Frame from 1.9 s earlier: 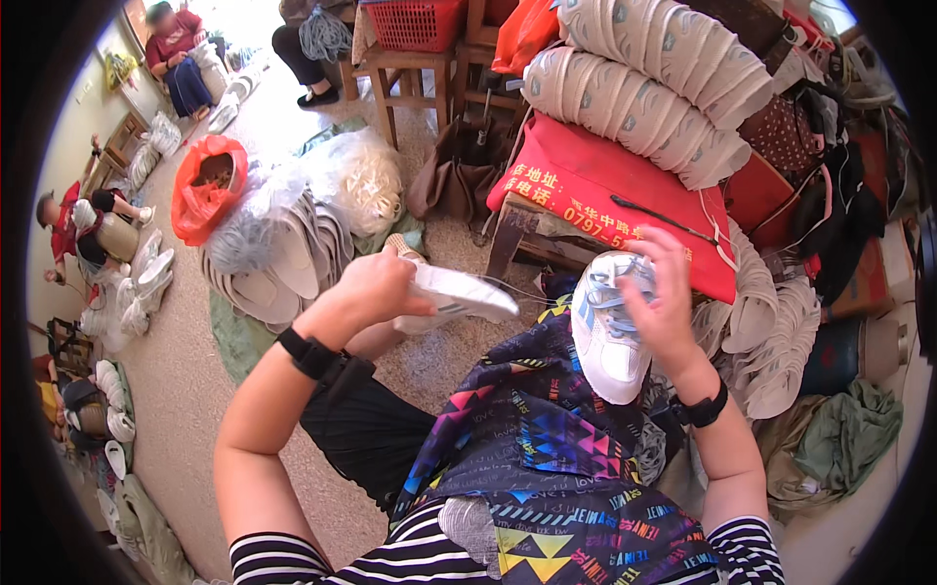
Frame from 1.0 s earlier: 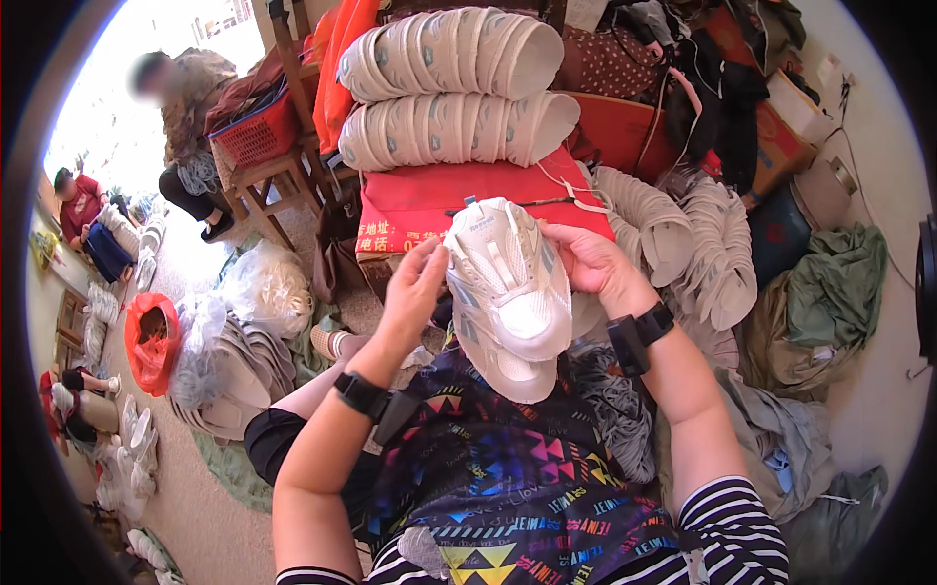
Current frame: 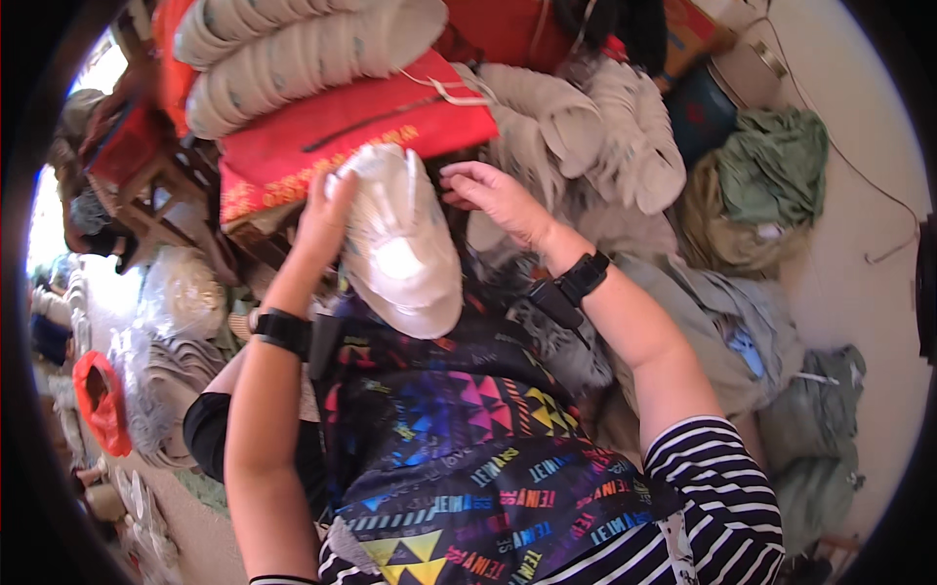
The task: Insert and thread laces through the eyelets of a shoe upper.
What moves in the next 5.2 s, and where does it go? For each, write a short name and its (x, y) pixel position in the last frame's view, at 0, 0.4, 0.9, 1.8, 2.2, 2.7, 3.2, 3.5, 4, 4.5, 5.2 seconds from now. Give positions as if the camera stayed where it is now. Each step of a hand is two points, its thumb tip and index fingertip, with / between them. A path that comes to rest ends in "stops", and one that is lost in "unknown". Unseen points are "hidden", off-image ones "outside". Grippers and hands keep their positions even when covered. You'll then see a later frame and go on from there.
white shoe upper: (398, 234) (397, 239) (387, 216) (387, 216) (392, 228) (396, 229) (404, 233) (408, 236) (397, 237) stops
light blue shoelace: hidden hidden (436, 236) (393, 260) (397, 237) (408, 237) (415, 233) (422, 227) (332, 257) (342, 276) (414, 244)
left hand: (350, 173)/(340, 172) (348, 190)/(340, 179) (439, 273)/(437, 216) (409, 272)/(410, 303) (383, 251)/(383, 240) (409, 273)/(394, 237) (405, 249)/(390, 222) (403, 245)/(396, 228) (174, 337)/(173, 338) (164, 400)/(155, 391) (145, 445)/(143, 440)
right hand: (461, 180)/(448, 179) (568, 294)/(574, 300) (460, 246)/(451, 246) (410, 251)/(392, 245) (429, 215)/(431, 210) (423, 228)/(430, 221) (428, 231)/(437, 225) (425, 228)/(431, 224) (515, 235)/(518, 242) (605, 198)/(593, 188) (710, 240)/(706, 238)

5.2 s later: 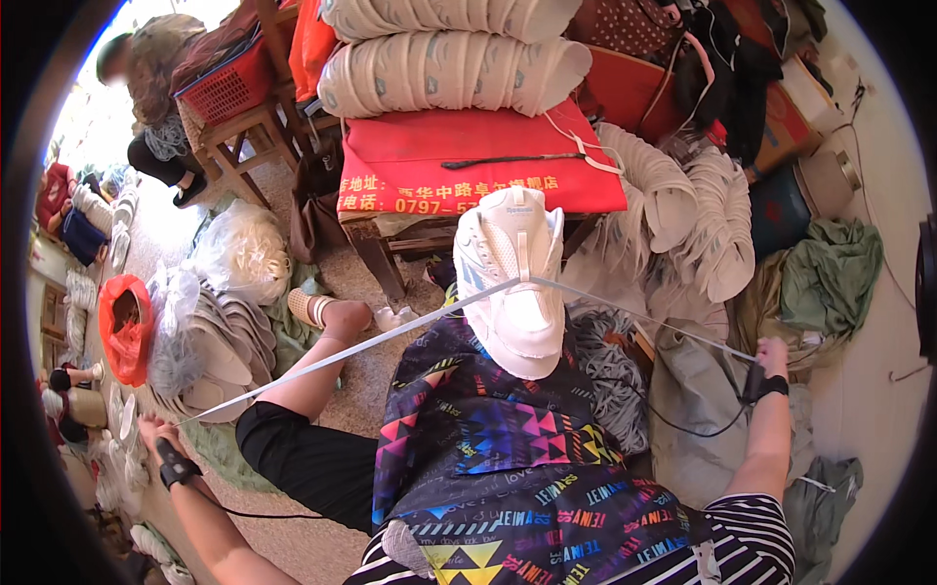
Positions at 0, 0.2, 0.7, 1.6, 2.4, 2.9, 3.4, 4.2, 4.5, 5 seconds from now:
left hand: (161, 382)/(160, 375) (215, 324)/(213, 307) (479, 274)/(486, 275) (507, 284)/(504, 296) (489, 302)/(497, 277) (492, 297)/(491, 275) (489, 291)/(490, 274) (503, 273)/(496, 257) (503, 272)/(488, 263) (500, 263)/(489, 268)
right hand: (759, 336)/(757, 333) (694, 303)/(697, 290) (564, 275)/(557, 277) (569, 283)/(565, 278) (561, 287)/(560, 280) (553, 289)/(554, 288) (549, 293)/(553, 292) (550, 293)/(553, 292) (554, 302)/(559, 299) (551, 299)/(558, 291)

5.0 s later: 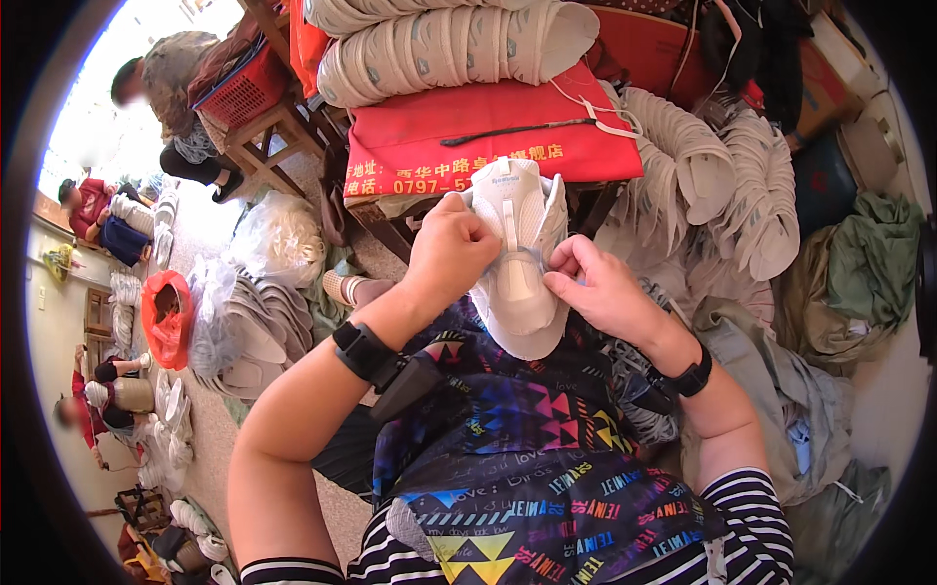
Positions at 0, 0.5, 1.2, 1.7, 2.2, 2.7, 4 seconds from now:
light blue shoelace: (518, 256) (511, 254) (534, 260) (538, 260) (532, 261) (531, 259) (523, 262)
left hand: (495, 242)/(485, 247) (492, 158)/(503, 169) (524, 232)/(533, 242) (524, 241)/(526, 254) (523, 236)/(520, 255) (524, 237)/(522, 256) (495, 213)/(503, 222)
right hand: (549, 278)/(561, 267) (563, 268)/(569, 267) (558, 266)/(563, 265) (560, 268)/(564, 270) (550, 263)/(557, 284) (545, 275)/(556, 276) (537, 254)/(544, 249)

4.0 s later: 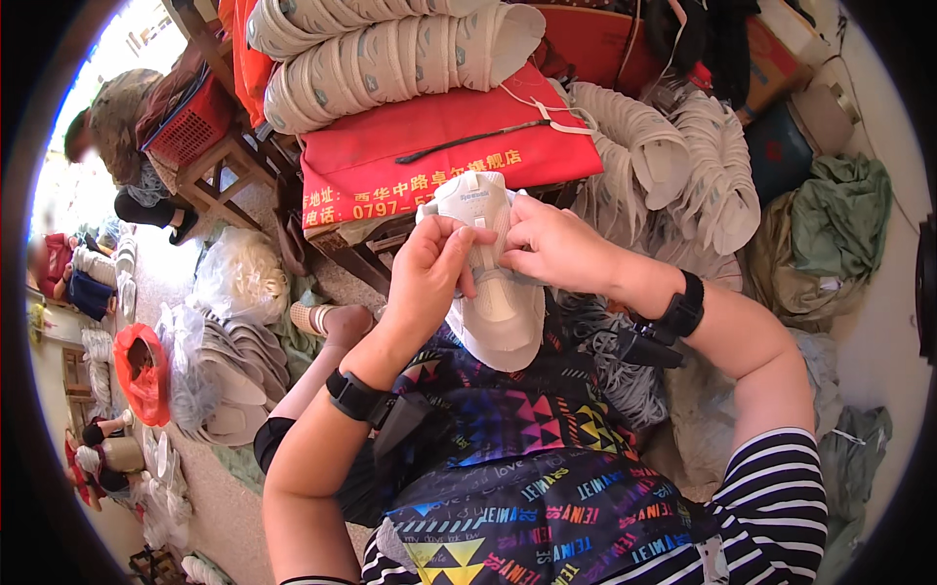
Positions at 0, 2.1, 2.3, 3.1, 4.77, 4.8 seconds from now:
light blue shoelace: (495, 273) (534, 179) (577, 207) (451, 256) (484, 171) (484, 170)
left hand: (461, 228)/(470, 236) (487, 249)/(519, 241) (536, 312)/(552, 333) (446, 308)/(427, 291) outside outside

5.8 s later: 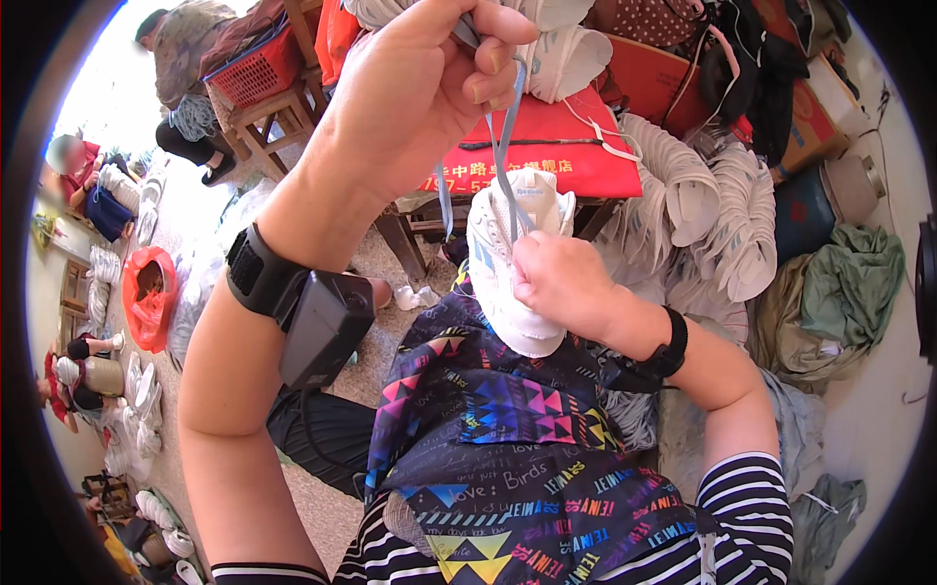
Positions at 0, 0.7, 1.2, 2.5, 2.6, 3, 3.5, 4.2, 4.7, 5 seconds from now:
light blue shoelace: (504, 175) (488, 179) (514, 245) (521, 254) stops
left hand: outside/(510, 29) outside (211, 201)/(223, 177) (462, 232)/(474, 240) (476, 241)/(483, 252) (485, 250)/(482, 263) (484, 257)/(476, 264) (480, 261)/(493, 236) (491, 258)/(486, 243) (497, 247)/(487, 245)
right hand: (520, 278)/(525, 266) (509, 244)/(515, 238) (701, 129)/(708, 151) (564, 256)/(561, 255) (562, 260)/(560, 261) (562, 261)/(563, 265) (560, 260)/(566, 257) (565, 261)/(556, 236) (547, 245)/(553, 238) (537, 232)/(547, 237)

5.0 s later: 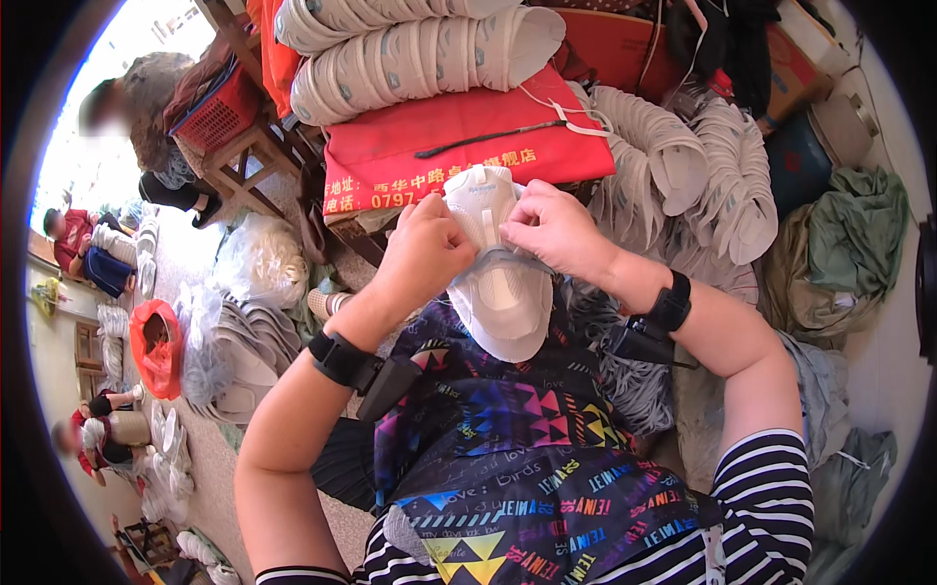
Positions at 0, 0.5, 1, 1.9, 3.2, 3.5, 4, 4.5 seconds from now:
light blue shoelace: (499, 256) (494, 256) (472, 260) (629, 256) (465, 238) (463, 233) (453, 263) (473, 214)
left hand: (467, 253)/(457, 252) (478, 223)/(479, 242) (451, 207)/(458, 201) (574, 329)/(562, 366) (435, 260)/(420, 257) (420, 235)/(429, 262) (414, 27)/(421, 124) (227, 155)/(241, 144)
right hand: (506, 231)/(517, 233) (511, 237)/(516, 231) (483, 232)/(474, 217) unknown

